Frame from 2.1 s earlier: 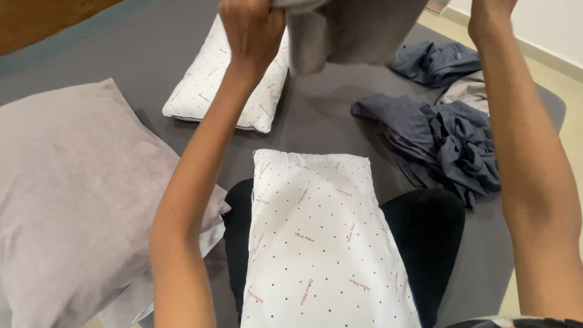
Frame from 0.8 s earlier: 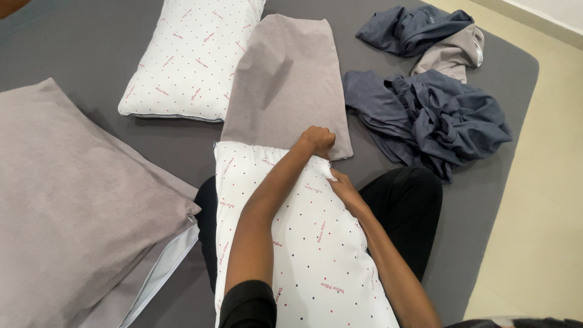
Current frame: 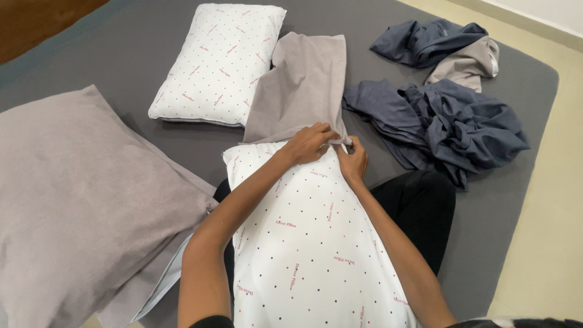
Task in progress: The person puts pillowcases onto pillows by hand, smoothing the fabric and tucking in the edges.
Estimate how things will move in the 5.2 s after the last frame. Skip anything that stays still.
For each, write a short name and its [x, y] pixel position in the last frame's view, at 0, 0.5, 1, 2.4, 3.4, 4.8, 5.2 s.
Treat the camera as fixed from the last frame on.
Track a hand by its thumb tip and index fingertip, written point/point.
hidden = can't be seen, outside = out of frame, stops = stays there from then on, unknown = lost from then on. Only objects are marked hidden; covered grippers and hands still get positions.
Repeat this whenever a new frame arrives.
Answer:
light grey pillowcase: [299, 89] [302, 92] [310, 80] [317, 91] [304, 95] [319, 97] [320, 100]
white dotted pillow: [314, 237] [314, 241] [305, 216] [303, 217] [292, 216] [286, 186] [303, 182]
left hand: [331, 149]/[337, 138] [322, 145]/[324, 139] [328, 108]/[330, 108] [260, 134]/[260, 127] [253, 161]/[252, 138] [272, 112]/[284, 94] [265, 142]/[248, 111]
right hand: [335, 142]/[345, 140] [351, 154]/[351, 146] [353, 166]/[348, 160] [276, 154]/[282, 143] [330, 127]/[323, 117] [324, 171]/[332, 159] [262, 157]/[258, 114]

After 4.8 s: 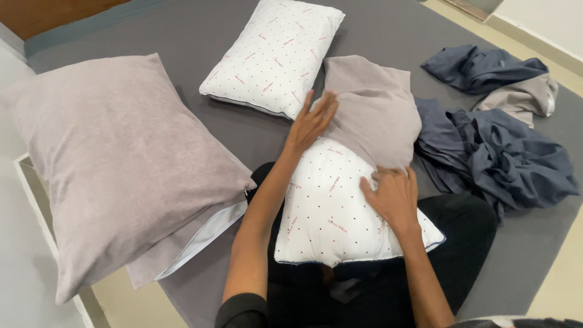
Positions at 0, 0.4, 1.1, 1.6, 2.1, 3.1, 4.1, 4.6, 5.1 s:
light grey pillowcase: [372, 109] [368, 112] [399, 56] [358, 124] [351, 127] [346, 133] [351, 130] [345, 143] [362, 170]
white dotted pillow: [346, 191] [352, 195] [410, 161] [355, 217] [360, 215] [325, 206] [304, 175] [346, 208] hidden
left hand: [319, 115]/[335, 100] [301, 143]/[292, 111] [323, 120]/[303, 76] [326, 153]/[338, 126] [300, 175]/[301, 165] [372, 224]/[392, 193] [285, 158]/[285, 144] [272, 177]/[267, 162] [282, 216]/[287, 199]
right hand: [364, 183]/[372, 173] [299, 157]/[303, 115] [437, 90]/[443, 82] [343, 208]/[359, 156] [306, 157]/[306, 135] [401, 197]/[403, 187] [329, 161]/[313, 139] [396, 218]/[398, 182] [475, 230]/[468, 217]

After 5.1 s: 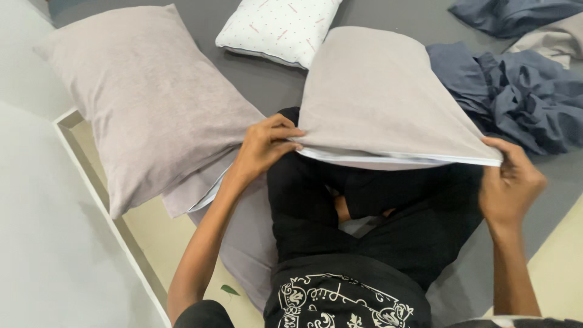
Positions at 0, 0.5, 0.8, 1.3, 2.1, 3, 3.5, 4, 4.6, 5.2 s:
light grey pillowcase: [378, 98] [364, 121] [361, 126] [369, 130] [358, 124] [363, 144] [352, 152] [352, 153] [351, 152] [361, 142]
left hand: [299, 145]/[303, 128] [271, 179]/[270, 171] [264, 179]/[265, 174] [272, 172]/[277, 163] [278, 176]/[279, 175] [298, 190]/[302, 174] [354, 79]/[351, 64] [355, 82]/[350, 68] [341, 83]/[320, 68] [367, 170]/[362, 142]
right hand: [492, 153]/[485, 141] [431, 216]/[454, 183] [466, 207]/[464, 200] [337, 211]/[337, 201] [306, 194]/[314, 196] [473, 180]/[477, 179] [359, 81]/[365, 69] [357, 86]/[362, 75] [378, 92]/[398, 86] [352, 165]/[365, 140]

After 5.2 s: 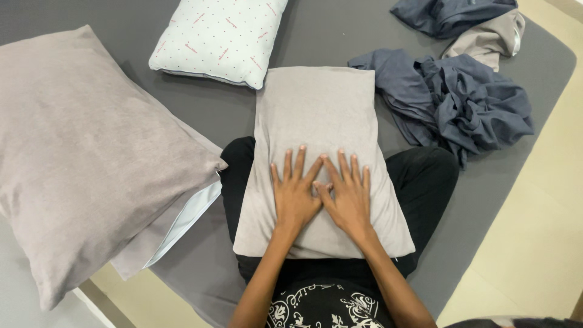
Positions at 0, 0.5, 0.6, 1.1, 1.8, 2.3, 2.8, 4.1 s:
light grey pillowcase: [319, 159] [317, 161] [318, 159] [316, 174] [301, 193] [340, 188] [345, 186] [346, 193]
left hand: [328, 186]/[320, 157] [289, 228]/[258, 188] [285, 256]/[275, 207] [228, 240]/[239, 218] [234, 256]/[222, 247] [223, 184]/[199, 164] [312, 131]/[300, 113] [276, 203]/[251, 176]
right hand: [313, 184]/[324, 156] [358, 219]/[381, 185] [335, 250]/[351, 206] [396, 261]/[376, 239] [342, 96]/[358, 107] [479, 146]/[508, 146] [310, 132]/[312, 118] [445, 183]/[475, 169]

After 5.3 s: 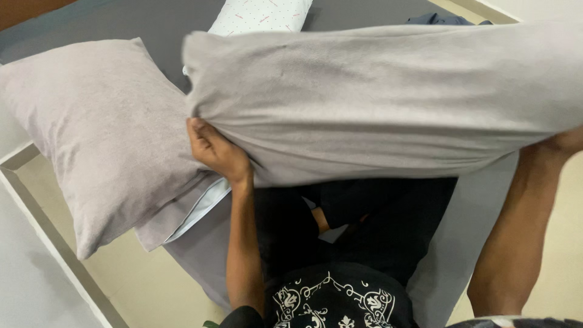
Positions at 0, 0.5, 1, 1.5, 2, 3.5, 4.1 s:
light grey pillowcase: [373, 102] [353, 203] [347, 191] [357, 197] [343, 194] [355, 199] [358, 196]
left hand: [201, 120]/[222, 125] [217, 179]/[225, 209] [334, 148]/[330, 131] [304, 159]/[295, 135] [289, 212]/[265, 180] [308, 197]/[294, 159] [331, 274]/[353, 210]
right hand: outside/[553, 131] [487, 213]/[486, 242] [340, 155]/[346, 134] [438, 162]/[464, 152] [403, 220]/[427, 191] [351, 220]/[367, 185] [353, 274]/[363, 213]

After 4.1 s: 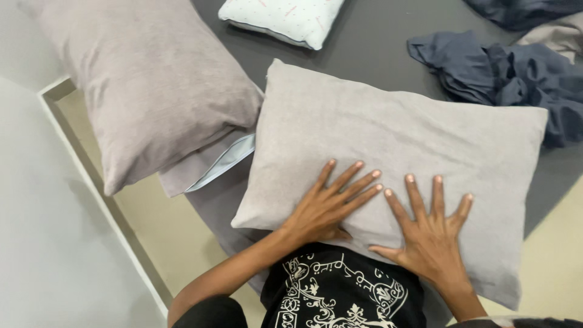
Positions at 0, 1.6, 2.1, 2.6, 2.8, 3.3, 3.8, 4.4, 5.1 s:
light grey pillowcase: [387, 173] [387, 172] [366, 171] [196, 18] [140, 56] [142, 59] [147, 53] [150, 52] [138, 61]
left hand: [346, 249]/[379, 187] [354, 209]/[371, 158] [285, 157]/[256, 141] [172, 136]/[159, 146] [206, 119]/[186, 126] [85, 8]/outside [123, 43]/[94, 19] [122, 37]/[94, 13] [215, 89]/[180, 43]
right hand: [370, 253]/[390, 192] [395, 227]/[411, 174] unknown

